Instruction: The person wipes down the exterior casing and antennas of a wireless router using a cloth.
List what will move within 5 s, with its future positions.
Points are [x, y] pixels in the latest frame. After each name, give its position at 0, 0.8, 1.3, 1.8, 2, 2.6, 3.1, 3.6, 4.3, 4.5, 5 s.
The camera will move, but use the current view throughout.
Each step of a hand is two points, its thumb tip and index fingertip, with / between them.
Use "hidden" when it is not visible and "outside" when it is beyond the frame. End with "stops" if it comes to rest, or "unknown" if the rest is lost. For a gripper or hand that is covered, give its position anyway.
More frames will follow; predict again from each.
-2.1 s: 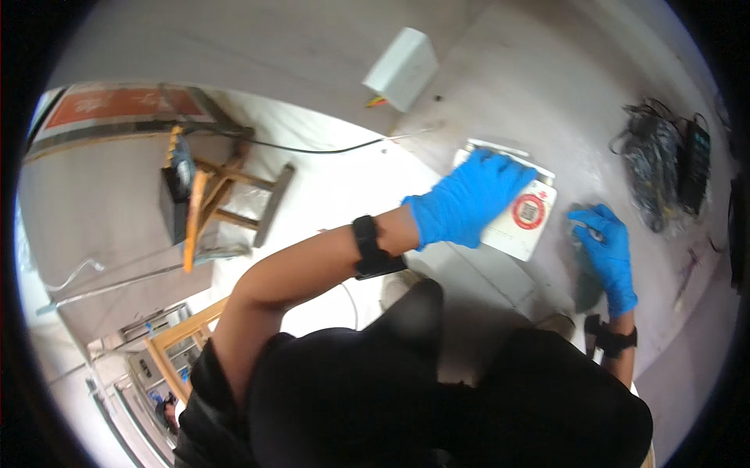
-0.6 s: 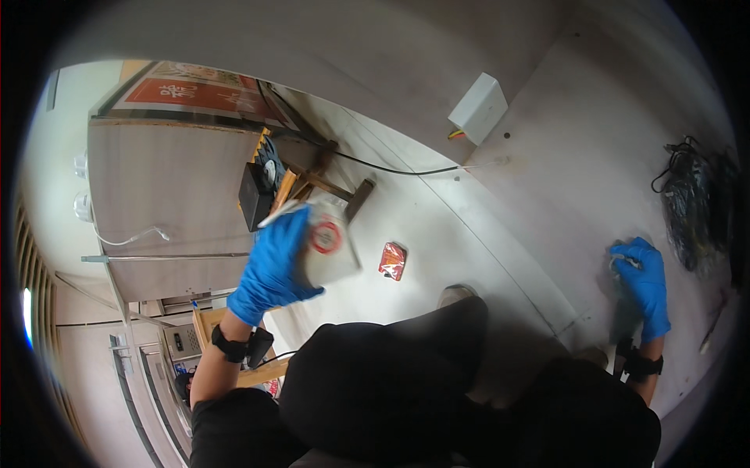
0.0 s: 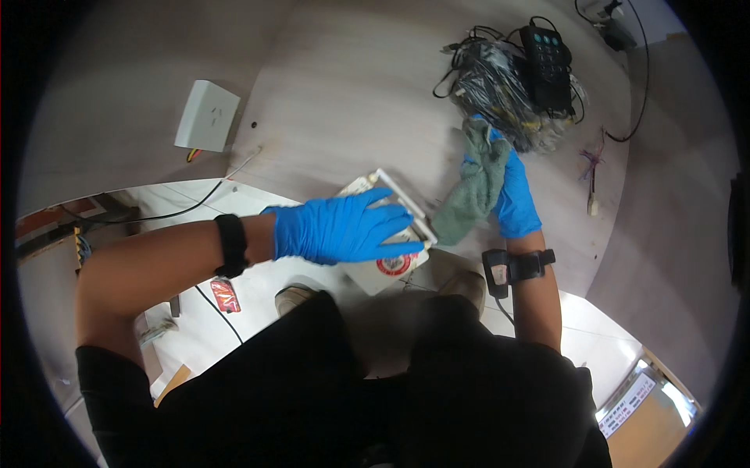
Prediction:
white wireless router: [377, 234] [396, 220] [394, 220] [395, 220] [390, 218] [395, 227] [396, 226] [392, 228] [378, 181] [378, 181] [387, 193]
green cleaning cloth: [475, 187] [467, 211] [447, 205] [458, 199] [457, 194] [445, 193] [451, 185] [456, 163] [469, 184] [478, 206] [478, 209]
left hand: [369, 246]/[420, 248] [399, 230]/[435, 216] [404, 233]/[438, 219] [402, 229]/[436, 216] [405, 224]/[438, 214] [404, 232]/[443, 226] [404, 241]/[446, 230] [405, 240]/[443, 229] [341, 194]/[365, 117] [334, 236]/[330, 151] [342, 245]/[380, 149]
right hand: [495, 138]/[477, 127] [451, 169]/[438, 173] [413, 170]/[414, 155] [425, 170]/[423, 165] [409, 152]/[407, 147] [389, 169]/[380, 161] [405, 175]/[392, 168] [424, 119]/[422, 116] [464, 144]/[460, 126] [474, 165]/[480, 146] [476, 172]/[484, 151]

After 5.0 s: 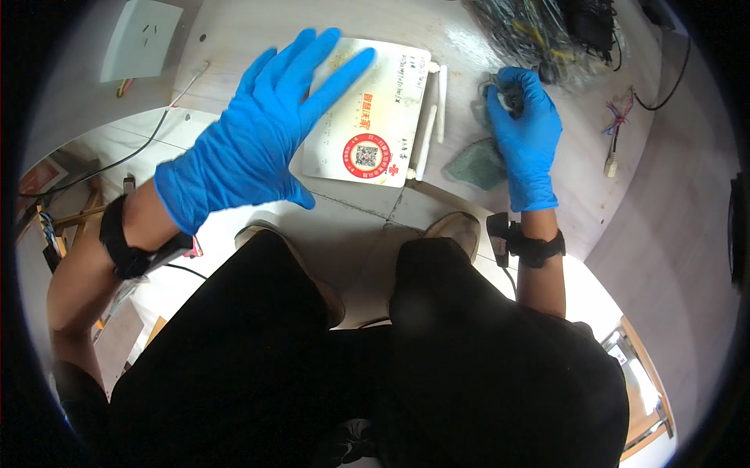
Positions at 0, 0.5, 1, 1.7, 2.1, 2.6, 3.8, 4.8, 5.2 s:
green cleaning cloth: [484, 143] [446, 153] [418, 147] [425, 150] [432, 159] [450, 145] [470, 145] stops
left hand: [303, 179]/[358, 49] [305, 170]/[377, 46] [310, 172]/[361, 43] [320, 167]/[361, 41] [317, 172]/[366, 49] [331, 131]/[370, 39] [334, 135]/[371, 36] [332, 136]/[371, 39] [327, 138]/[368, 40]
right hand: [486, 97]/[499, 75] [442, 115]/[451, 89] [413, 135]/[410, 114] [420, 123]/[417, 105] [427, 123]/[428, 108] [449, 88]/[454, 68] [438, 99]/[444, 85] [438, 91]/[444, 85] [441, 85]/[448, 79]

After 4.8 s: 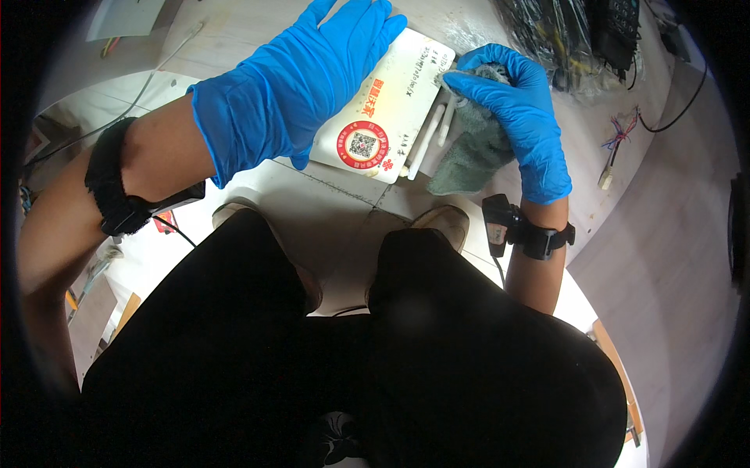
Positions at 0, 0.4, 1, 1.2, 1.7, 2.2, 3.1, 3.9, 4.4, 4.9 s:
white wireless router: [377, 96] [377, 98] [372, 96] [378, 95] [377, 97] [377, 92] [376, 47] [365, 39] [370, 44] [372, 50]
green cleaning cloth: [475, 140] [476, 137] [476, 130] [489, 128] [468, 137] [471, 144] [474, 142] [475, 131] [480, 140] [481, 142]
left hand: [333, 113]/[391, 18] [327, 115]/[387, 18] [325, 96]/[393, 15] [331, 135]/[389, 21] [329, 125]/[397, 18] [329, 59]/outside [348, 114]/[338, 69] [336, 87]/[328, 27] [350, 96]/[347, 31] [376, 95]/[380, 13]
right hand: [451, 81]/[457, 76] [455, 75]/[462, 70] [463, 60]/[470, 58] [501, 52]/[503, 52] [471, 64]/[479, 57] [477, 75]/[480, 72] [466, 81]/[473, 76] [454, 57]/[457, 48] [447, 84]/[454, 78] [447, 88]/[452, 82]

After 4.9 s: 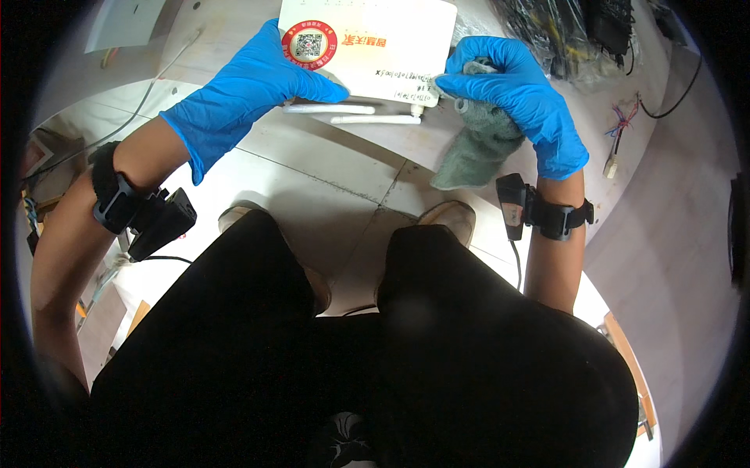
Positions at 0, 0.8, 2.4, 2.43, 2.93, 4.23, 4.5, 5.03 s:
white wireless router: [367, 47] [393, 63] [416, 104] [416, 104] [385, 84] [350, 69] stops
green cleaning cloth: [483, 133] [495, 144] [484, 158] [487, 159] [543, 120] hidden [494, 97] [494, 97]
left hand: [373, 90]/[374, 10] [338, 140]/[328, 51] [375, 165]/[471, 89] [375, 165]/[470, 89] [361, 131]/[420, 30] [336, 103]/outside [332, 114]/[401, 1] [333, 111]/outside
right hand: [445, 81]/[450, 75] [525, 76]/[529, 73] [483, 117]/[488, 97] [482, 116]/[486, 97] [607, 90]/[600, 78] [476, 21]/[496, 47] [538, 40]/[513, 43] [552, 93]/[570, 80]

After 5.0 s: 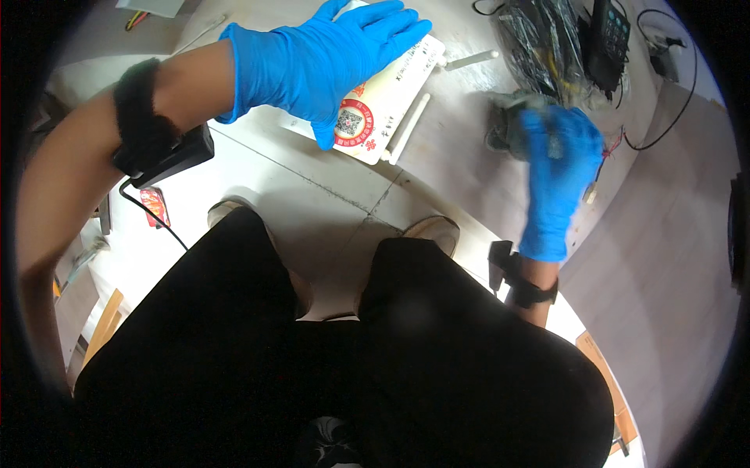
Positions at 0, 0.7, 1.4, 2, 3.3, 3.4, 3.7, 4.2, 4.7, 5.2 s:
white wireless router: [366, 82] [365, 81] [362, 83] [367, 92] [361, 95] [348, 96] [354, 96] [352, 94] [360, 93] [359, 92]
green cleaning cloth: [513, 122] [480, 82] [477, 86] [547, 115] [566, 97] [546, 79] [476, 84] [509, 75] [472, 92] [489, 84]
left hand: [341, 117]/[415, 18] [336, 123]/[422, 27] [356, 121]/[418, 41] [359, 113]/[431, 46] [356, 129]/[389, 28] [354, 119]/[391, 21] [332, 134]/[402, 24] [329, 137]/[405, 20] [350, 154]/[398, 27] [358, 165]/[414, 18]
right hand: [545, 123]/[562, 112] [458, 93]/[461, 60] [467, 74]/[474, 54] [576, 118]/[581, 93] [589, 68]/[596, 56] [587, 72]/[594, 56] [447, 68]/[450, 50] [557, 57]/[551, 37] [440, 72]/[438, 48] [529, 60]/[530, 36]

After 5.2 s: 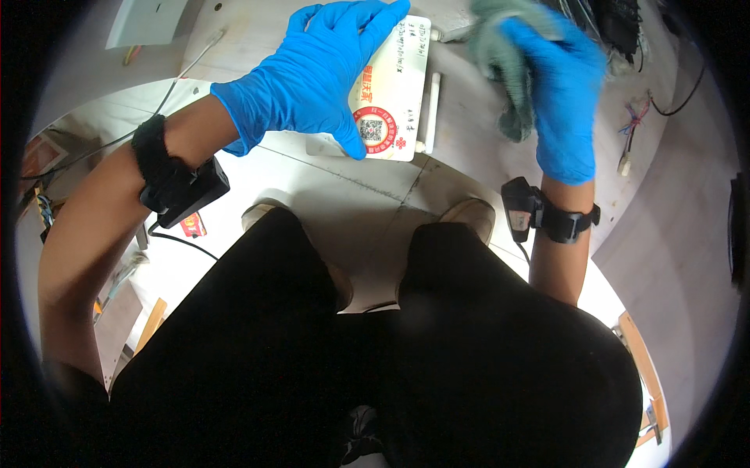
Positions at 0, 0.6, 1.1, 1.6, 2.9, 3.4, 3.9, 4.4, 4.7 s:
white wireless router: [369, 84] [367, 83] [373, 82] [375, 83] [356, 96] [361, 107] [357, 78] [346, 181] [355, 163]
green cleaning cloth: [504, 58] [491, 69] [498, 55] [492, 66] [483, 62] [489, 106] [505, 106] [517, 118] [526, 108]
left hand: [380, 158]/[412, 1] [379, 146]/[427, 8] [376, 136]/[411, 1] [375, 140]/[406, 1] [318, 44]/[348, 53] [341, 194]/[318, 57] [308, 138]/[308, 21] [248, 50]/[345, 89] [258, 30]/[345, 66]
right hand: [541, 28]/[537, 2] [443, 47]/[440, 27] [522, 38]/[509, 15] [452, 32]/[443, 18] [484, 60]/[480, 36] [514, 73]/[474, 47] [524, 72]/[485, 45] [465, 124]/[499, 50] [498, 87]/[513, 43]

